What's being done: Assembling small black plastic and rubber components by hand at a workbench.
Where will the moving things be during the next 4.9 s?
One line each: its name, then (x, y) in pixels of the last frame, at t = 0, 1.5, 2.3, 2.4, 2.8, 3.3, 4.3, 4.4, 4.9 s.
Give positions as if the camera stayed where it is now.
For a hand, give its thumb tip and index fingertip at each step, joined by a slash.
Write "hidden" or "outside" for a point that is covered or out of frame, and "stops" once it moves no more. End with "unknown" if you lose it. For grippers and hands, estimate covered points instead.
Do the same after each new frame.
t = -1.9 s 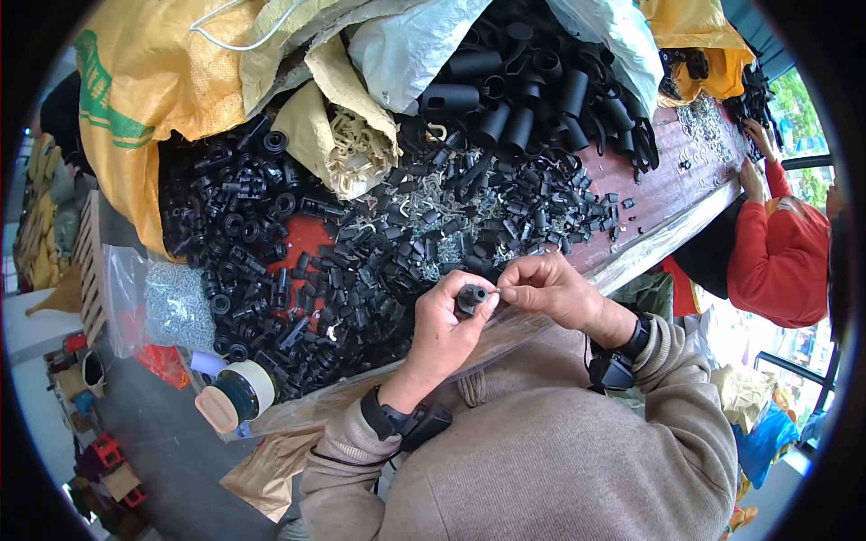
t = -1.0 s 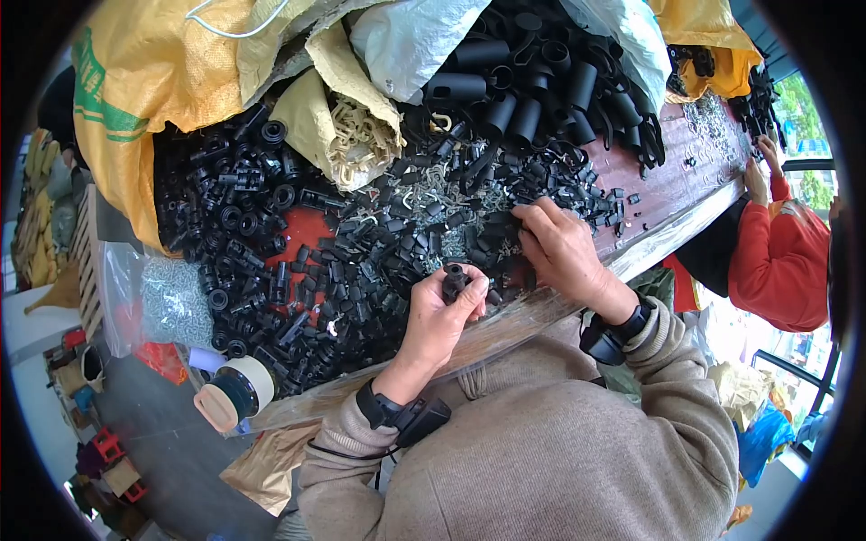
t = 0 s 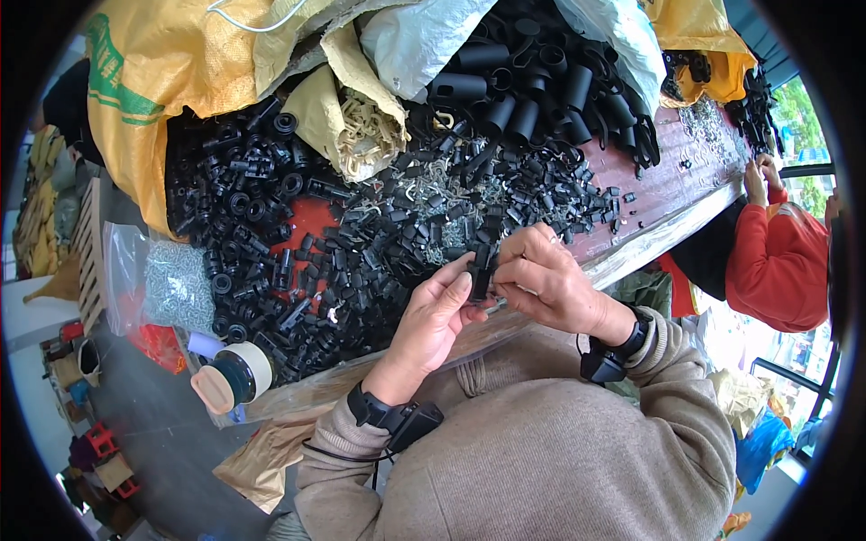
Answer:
black plastic valve core: (482, 270) (460, 270) (466, 265) (461, 262) (459, 260) (474, 274) (436, 267) (437, 265) (427, 268)
small metal U-clip: hidden (560, 210) (485, 267) (481, 265) (482, 266) (476, 288) hidden hidden hidden
beige plastic clip: (444, 119) (444, 119) (444, 119) (444, 119) (444, 119) (444, 119) (444, 119) (447, 127) (468, 178)
left hand: (465, 274)/(481, 256) (454, 286)/(465, 273) (456, 279)/(474, 264) (450, 278)/(467, 261) (452, 274)/(465, 256) (457, 284)/(470, 271) (433, 289)/(446, 272) (433, 287)/(443, 269) (424, 287)/(435, 267)
right hand: (508, 290)/(506, 279) (565, 212)/(561, 209) (495, 273)/(490, 261) (493, 277)/(492, 266) (492, 270)/(501, 266) (491, 289)/(493, 279) (451, 161)/(454, 152) (442, 136)/(447, 126) (477, 175)/(472, 184)

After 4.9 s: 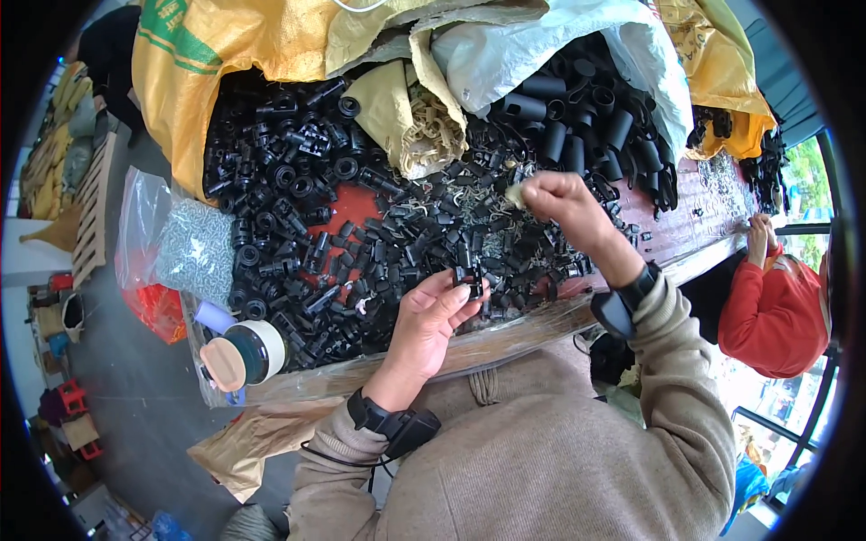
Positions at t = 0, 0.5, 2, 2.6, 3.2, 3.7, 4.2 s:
black plastic valve core: (467, 272) (478, 261) (480, 279) (450, 255) (473, 260) (490, 288) (473, 270)
beige plastic clip: (517, 195) (503, 273) (482, 288) (454, 267) (475, 273) (486, 286) (470, 276)
left hand: (464, 289)/(473, 273) (470, 279)/(485, 264) (471, 291)/(483, 282) (451, 273)/(449, 255) (470, 279)/(470, 260) (485, 289)/(501, 292) (467, 274)/(476, 268)
right hand: (524, 193)/(516, 201) (513, 270)/(506, 265) (501, 284)/(505, 283) (487, 243)/(477, 231) (489, 283)/(492, 265) (500, 305)/(503, 281) (532, 120)/(527, 91)

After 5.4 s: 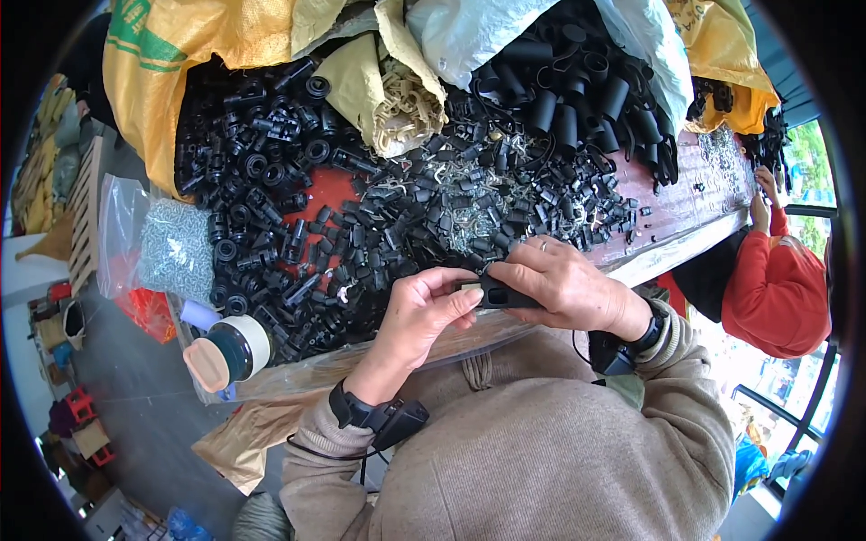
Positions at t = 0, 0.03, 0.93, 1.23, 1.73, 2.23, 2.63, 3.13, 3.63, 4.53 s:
black cylindrical sleeve: (509, 293) (508, 293) (532, 310) (530, 310) (506, 318) (507, 326) (522, 334) (649, 306) hidden hidden
black plastic valve core: hidden hidden hidden hidden hidden hidden hidden hidden (294, 242) (431, 280)
left hand: (476, 293)/(476, 276) (476, 294)/(476, 276) (497, 305)/(496, 262) (449, 250)/(463, 238) (461, 221)/(486, 219) (465, 224)/(491, 221) (486, 230)/(515, 226) (316, 239)/(293, 221) (303, 251)/(285, 227) (463, 293)/(459, 277)
right hand: (519, 311)/(496, 270) (518, 311)/(495, 271) (545, 360)/(480, 309) (545, 347)/(488, 299) (518, 351)/(468, 311) (519, 355)/(473, 316) (530, 360)/(494, 324) (656, 317)/(635, 296) (614, 290)/(615, 285) (543, 225)/(543, 218)

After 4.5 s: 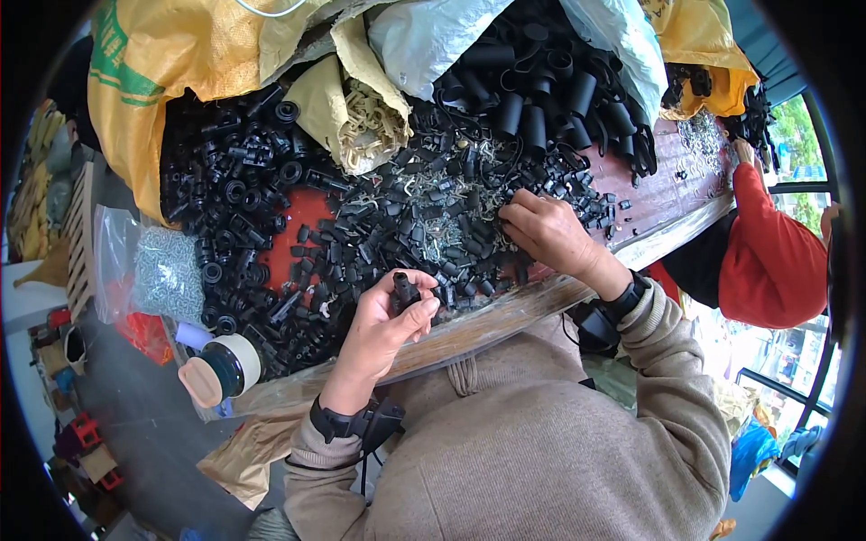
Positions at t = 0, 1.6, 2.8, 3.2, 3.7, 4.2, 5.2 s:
black plastic valve core: (405, 291) hidden (462, 282) (460, 272) (421, 265) (435, 263) (441, 261)
small metal U-clip: hidden hidden hidden hidden hidden (481, 244) (465, 270)
right hand: (517, 228)/(517, 221) (521, 228)/(514, 220) (477, 302)/(478, 294) (478, 291)/(482, 278) (495, 218)/(497, 207) (490, 230)/(488, 246) (469, 272)/(477, 267)

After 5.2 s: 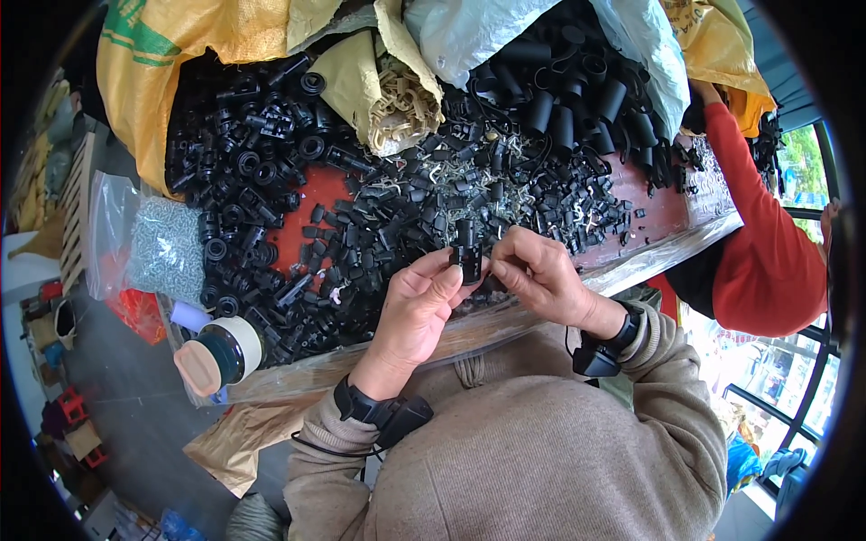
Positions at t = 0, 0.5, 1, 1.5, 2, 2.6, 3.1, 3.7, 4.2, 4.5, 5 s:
black plastic valve core: (467, 253) (479, 262) (482, 267) (479, 274) (402, 263) (399, 260) (454, 258) (466, 268) (410, 261) (417, 264) (451, 245)
small metal U-clip: (489, 264) (484, 272) (485, 285) hidden hidden hidden hidden hidden hidden hidden hidden
beige plastic clip: hidden hidden hidden hidden hidden (440, 194) (488, 246) (468, 278) (411, 272) (419, 275) (453, 256)
left hand: (450, 269)/(469, 251) (459, 273)/(476, 259) (466, 281)/(481, 269) (467, 284)/(482, 272) (396, 281)/(411, 264) (389, 278)/(409, 259) (444, 274)/(460, 260) (455, 287)/(466, 269) (405, 278)/(420, 266) (408, 280)/(422, 267) (445, 261)/(454, 250)
right hand: (494, 266)/(501, 262) (504, 273)/(510, 271) (503, 288)/(506, 281) (501, 288)/(506, 277) (483, 161)/(478, 149) (452, 191)/(444, 181) (495, 238)/(486, 246) (473, 281)/(474, 267) (528, 222)/(526, 202) (497, 197)/(498, 181) (510, 216)/(511, 201)

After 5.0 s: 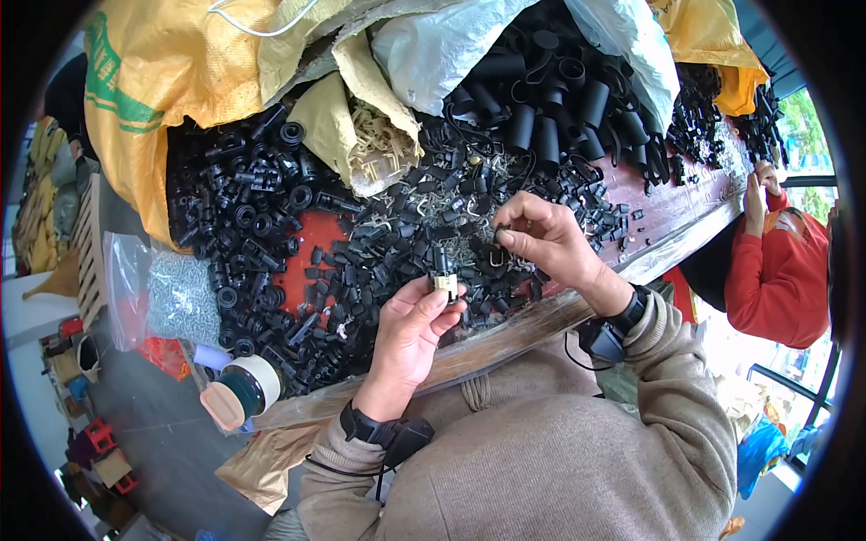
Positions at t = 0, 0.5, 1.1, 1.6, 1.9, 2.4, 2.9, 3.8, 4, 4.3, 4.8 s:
black plastic valve core: (442, 275) (495, 285) (542, 334) (540, 339) (513, 308) (501, 303) (522, 331) (508, 333) (509, 333) hidden hidden
beige plastic clip: (445, 285) (497, 295) (538, 349) (535, 340) (507, 319) (491, 315) (517, 333) (510, 330) (509, 332) hidden hidden
small black plastic button: (498, 237) (535, 280) (557, 354) (546, 349) hidden hidden hidden hidden hidden hidden hidden
black cylindrical sleeve: (593, 103) (593, 103) (593, 103) (593, 103) (593, 103) (611, 139) (575, 331) (550, 342) (549, 341) (551, 351) (557, 355)
left hand: (437, 292)/(446, 278) (490, 304)/(497, 289) (534, 359)/(539, 335) (532, 346)/(542, 334) (503, 321)/(512, 313) (489, 315)/(494, 294) (523, 341)/(522, 316) (516, 336)/(516, 320) (519, 336)/(516, 318) (520, 334)/(519, 314) (517, 330)/(512, 304)
right hand: (498, 240)/(497, 224) (541, 286)/(532, 271) (550, 368)/(557, 348) (548, 359)/(559, 331) (600, 143)/(600, 120) (604, 155)/(604, 117) (582, 290)/(538, 305) (575, 294)/(521, 314) (576, 287)/(522, 309) (590, 347)/(513, 313) (612, 357)/(513, 313)

